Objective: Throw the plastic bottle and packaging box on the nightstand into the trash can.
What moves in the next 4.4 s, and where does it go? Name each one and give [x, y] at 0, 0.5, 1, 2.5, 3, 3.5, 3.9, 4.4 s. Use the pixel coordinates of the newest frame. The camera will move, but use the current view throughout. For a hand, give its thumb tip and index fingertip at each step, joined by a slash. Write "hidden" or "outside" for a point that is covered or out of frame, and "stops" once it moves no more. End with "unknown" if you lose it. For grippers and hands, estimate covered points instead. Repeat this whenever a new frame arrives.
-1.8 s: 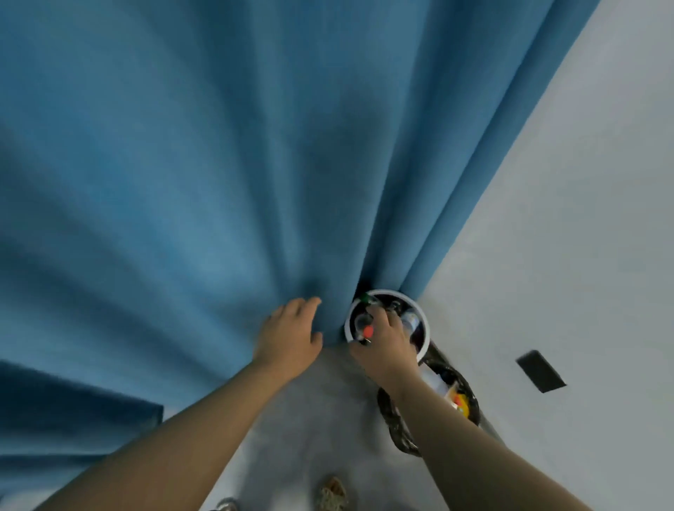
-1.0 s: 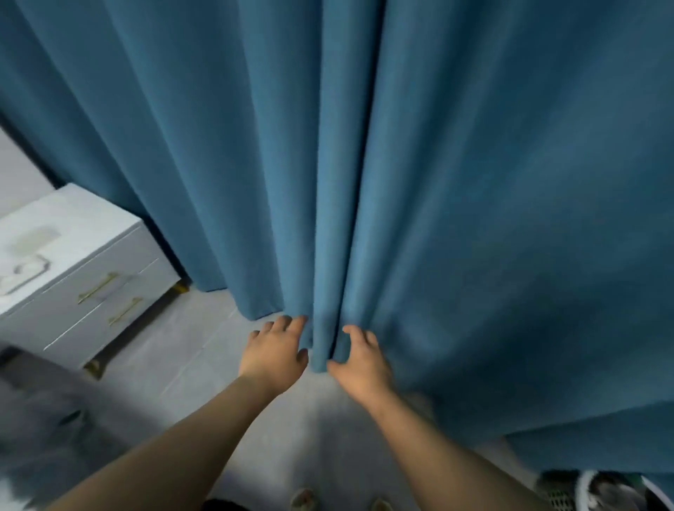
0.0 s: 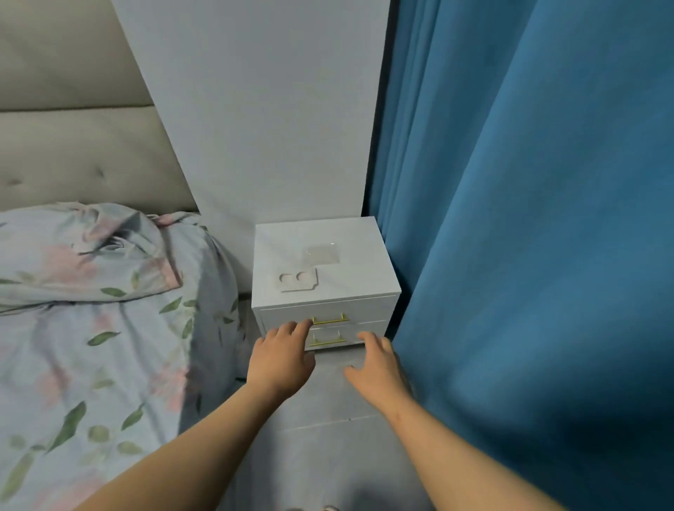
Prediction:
white cardboard packaging with two holes: [296, 278] [296, 278] [296, 278] [301, 277] [296, 265] [306, 226] [332, 240] [396, 302]
clear plastic wrapper: [320, 254] [320, 254] [320, 254] [316, 259] [323, 251] [333, 227] [358, 237] hidden
left hand: [310, 346]/[311, 313] [284, 269]/[284, 250] [272, 245]/[273, 234] [296, 277]/[288, 267] [289, 259]/[288, 260] [296, 226]/[296, 225] [322, 234]/[323, 235] [391, 289]/[391, 290]
right hand: [347, 363]/[357, 333] [317, 279]/[325, 264] [304, 259]/[313, 252] [331, 256]/[328, 254] [339, 253]/[335, 254] [333, 240]/[332, 234] [347, 255]/[345, 246] [400, 312]/[399, 317]

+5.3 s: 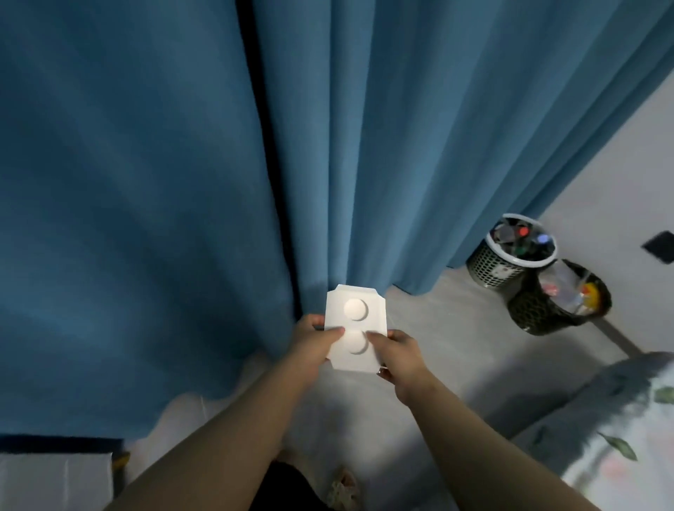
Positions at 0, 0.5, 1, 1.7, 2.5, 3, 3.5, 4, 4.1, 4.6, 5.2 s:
white cardboard packaging with two holes: [355, 328] [429, 274] [464, 252] [595, 232] [619, 245] [600, 279] [572, 282] [561, 290] stops
black trash can with liner: [559, 296] [559, 296] [559, 296] [559, 296] [559, 296] [559, 296] [559, 296] [559, 296] [559, 296] [559, 296] [571, 304]
left hand: [341, 328]/[333, 321] [416, 270]/[409, 263] [442, 238]/[449, 239] [574, 219]/[570, 214] [596, 232]/[600, 231] [586, 265]/[591, 260] [564, 276]/[562, 273] [541, 281]/[539, 281] [539, 279]/[537, 279] [536, 266]/[522, 270] [523, 267]/[528, 264]
right hand: [368, 331]/[371, 334] [434, 280]/[438, 286] [466, 254]/[468, 260] [602, 233]/[601, 237] [623, 243]/[620, 250] [604, 279]/[603, 284] [581, 288]/[586, 278] [574, 296]/[569, 295] [583, 296]/[578, 296] [574, 313]/[585, 327] [563, 320]/[564, 324]

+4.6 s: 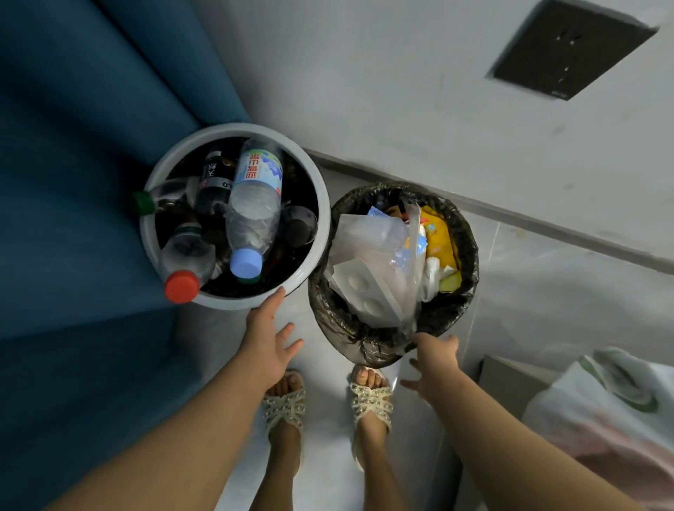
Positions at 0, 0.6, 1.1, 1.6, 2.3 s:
white basket of plastic bottles: [235, 216] [239, 217] [312, 217] [350, 195] [353, 199]
black trash can with liner: [394, 271] [398, 269] [466, 262] [498, 246] [512, 243]
left hand: [286, 291]/[276, 295] [271, 289]/[273, 280] [309, 289]/[310, 282] [330, 265]/[332, 264] [331, 271]/[327, 271]
right hand: [409, 340]/[441, 331] [400, 343]/[407, 328] [450, 336]/[457, 324] [478, 315]/[480, 308] [482, 299]/[477, 306]

